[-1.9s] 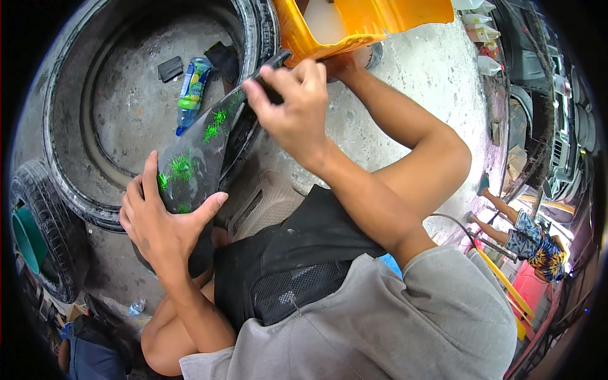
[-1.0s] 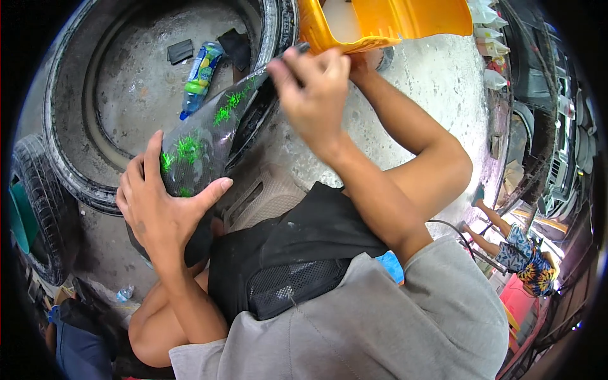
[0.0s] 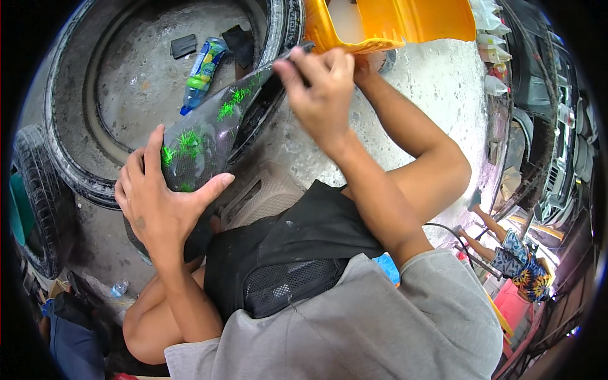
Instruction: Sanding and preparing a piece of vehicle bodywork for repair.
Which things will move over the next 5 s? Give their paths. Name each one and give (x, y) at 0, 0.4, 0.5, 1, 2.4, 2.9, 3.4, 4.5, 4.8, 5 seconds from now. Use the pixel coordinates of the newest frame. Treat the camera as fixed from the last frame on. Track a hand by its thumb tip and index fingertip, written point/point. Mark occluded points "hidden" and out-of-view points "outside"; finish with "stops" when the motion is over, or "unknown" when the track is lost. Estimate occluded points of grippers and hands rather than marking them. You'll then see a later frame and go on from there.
dark body panel with green splashes: (205, 138) (207, 137) (207, 137) (209, 136) (204, 141) (193, 145) (204, 132) (214, 140) stops
small black piece of sandpaper: (300, 73) (333, 37) (320, 54) (326, 45) hidden hidden (287, 58) (327, 46) (322, 51) (299, 75)
right hand: (284, 60)/(300, 51) (297, 42)/(313, 35) (289, 54)/(305, 45) (297, 42)/(311, 35) outside (332, 2)/(338, 3) (268, 62)/(275, 47) (298, 36)/(313, 42) (296, 39)/(306, 38) (271, 63)/(287, 60)

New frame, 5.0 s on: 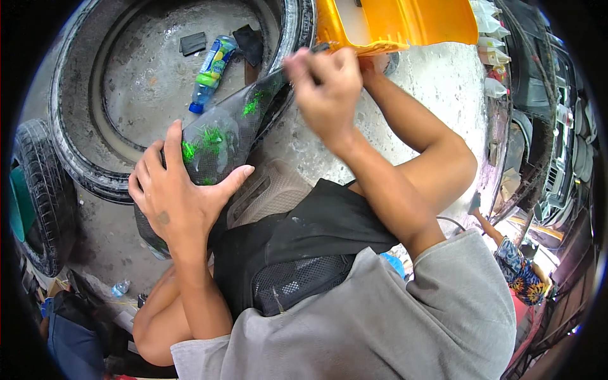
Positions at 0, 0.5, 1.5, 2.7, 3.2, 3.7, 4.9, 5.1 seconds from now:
dark body panel with green splashes: (225, 134) (228, 128) (226, 131) (222, 129) (211, 133) (201, 136) (230, 152) (233, 146)
small black piece of sandpaper: (312, 72) (343, 33) (346, 36) (347, 29) (373, 35) hidden hidden (348, 33)
left hand: (237, 167)/(174, 122) (240, 166)/(177, 121) (235, 166)/(175, 119) (234, 165)/(173, 117) (225, 168)/(166, 120) (220, 172)/(161, 122) (251, 170)/(190, 148) (252, 168)/(192, 144)
right hand: (285, 60)/(300, 57) (314, 31)/(325, 39) (312, 34)/(321, 40) (316, 29)/(324, 35) (350, 31)/(362, 23) (282, 109)/(285, 71) (277, 76)/(300, 71) (311, 38)/(326, 36)

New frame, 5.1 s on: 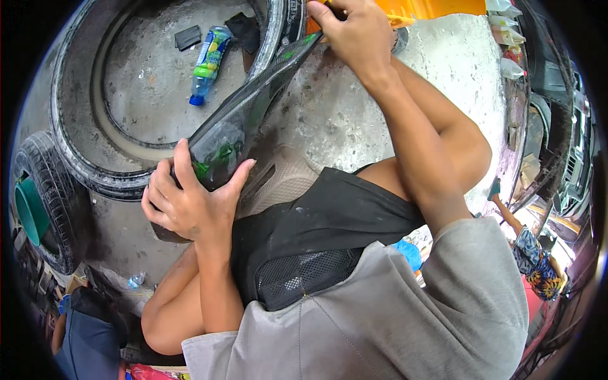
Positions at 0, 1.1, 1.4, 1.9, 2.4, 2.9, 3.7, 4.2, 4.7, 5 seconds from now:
dark body panel with green splashes: (225, 140) (204, 132) (206, 132) (208, 128) (200, 131) (188, 129) (184, 138) (187, 134) (194, 130) (190, 133)
small black piece of sandpaper: (335, 12) (276, 60) (294, 47) (329, 12) (274, 57) (300, 58) (278, 57) (261, 57) (323, 21) (305, 36)
left hand: (248, 160)/(183, 142) (223, 162)/(161, 123) (224, 161)/(162, 122) (227, 157)/(161, 119) (223, 161)/(158, 122) (210, 161)/(152, 122) (214, 189)/(147, 115) (209, 174)/(166, 109) (212, 168)/(171, 105) (214, 169)/(172, 106)
right hand: (295, 22)/(312, 17) (268, 32)/(280, 34) (268, 32)/(284, 34) (298, 2)/(309, 11) (262, 35)/(277, 34) (304, 61)/(258, 35) (312, 8)/(316, 8) (255, 69)/(266, 44) (298, 46)/(297, 27) (291, 58)/(284, 38)

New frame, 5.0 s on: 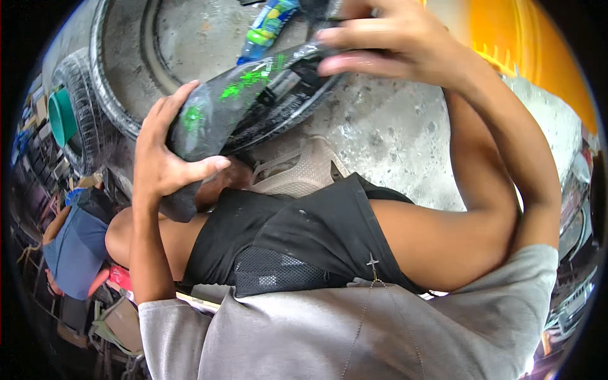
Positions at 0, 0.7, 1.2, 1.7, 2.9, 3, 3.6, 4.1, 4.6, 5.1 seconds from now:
dark body panel with green splashes: (210, 116) (210, 120) (214, 119) (201, 130) (252, 127) (200, 139) (248, 132) (250, 132) (241, 121) (243, 113)
small black piece of sandpaper: (366, 51) (370, 47) (399, 38) (462, 55) hidden hidden (423, 73) (402, 65) (420, 32) outside
left hand: (224, 160)/(199, 80) (227, 163)/(196, 85) (229, 161)/(193, 86) (224, 169)/(183, 94) (257, 167)/(213, 98) (235, 172)/(182, 112) (265, 162)/(225, 111) (264, 159)/(216, 102) (254, 157)/(203, 97) (250, 168)/(201, 86)
right hand: (335, 77)/(337, 44) (328, 70)/(336, 42) (349, 57)/(370, 37) (432, 23)/(449, 33) unknown

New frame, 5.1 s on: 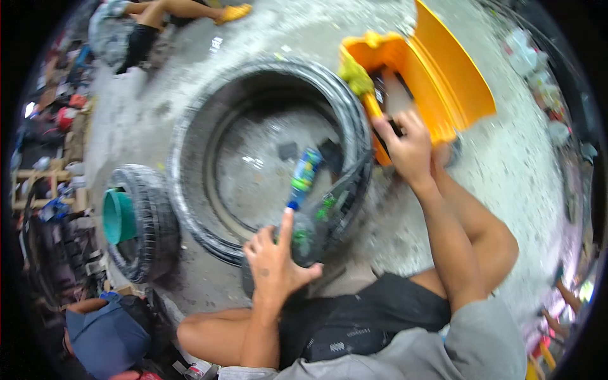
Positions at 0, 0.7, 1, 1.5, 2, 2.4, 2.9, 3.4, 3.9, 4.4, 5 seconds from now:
dark body panel with green splashes: (313, 226) (321, 210) (329, 212) (331, 217) (331, 212) (323, 213) (326, 215) (328, 215) (330, 207) (331, 215) (327, 216)
small black piece of sandpaper: (394, 128) (368, 122) (369, 153) (379, 148) (369, 112) (368, 126) (367, 143) (365, 160) (360, 110) (377, 167) (375, 165)
left hand: (319, 267)/(288, 207) (345, 247)/(299, 189) (344, 248)/(309, 192) (352, 249)/(311, 192) (356, 252)/(316, 195) (356, 251)/(310, 195) (354, 256)/(307, 203) (353, 246)/(312, 195) stops
right hand: (377, 122)/(391, 122) (353, 128)/(366, 113) (356, 141)/(361, 132) (362, 143)/(369, 137) (357, 115)/(366, 108) (396, 68)/(405, 72) (400, 120)/(401, 117) (352, 153)/(359, 144) (349, 118)/(352, 111) (363, 155)/(366, 148) (351, 124)/(357, 120)

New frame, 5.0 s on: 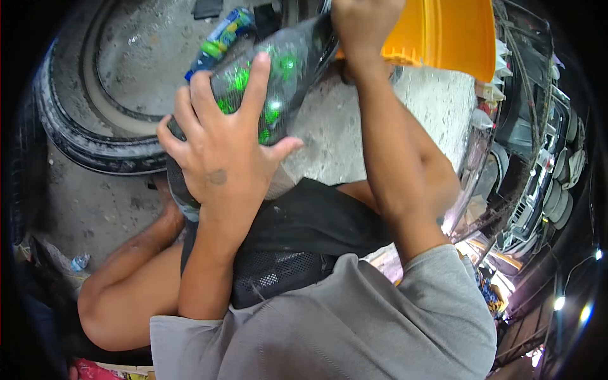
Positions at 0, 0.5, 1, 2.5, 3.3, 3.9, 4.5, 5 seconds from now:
dark body panel with green splashes: (270, 92) (273, 99) (277, 90) (265, 99) (267, 97) (265, 94) (266, 76) (246, 80)
small black piece of sandpaper: (345, 51) (344, 49) outside hidden hidden (331, 43) outside (350, 40)
left hand: (289, 140)/(270, 53) (290, 142)/(270, 60) (295, 140)/(277, 56) (314, 125)/(283, 53) (301, 136)/(275, 55) (292, 132)/(268, 56) (278, 135)/(247, 63) (254, 149)/(215, 76)
right hand: outside (336, 29)/(345, 22) outside (371, 22)/(371, 9) (350, 11)/outside (329, 27)/(339, 16) outside (349, 39)/(350, 38)

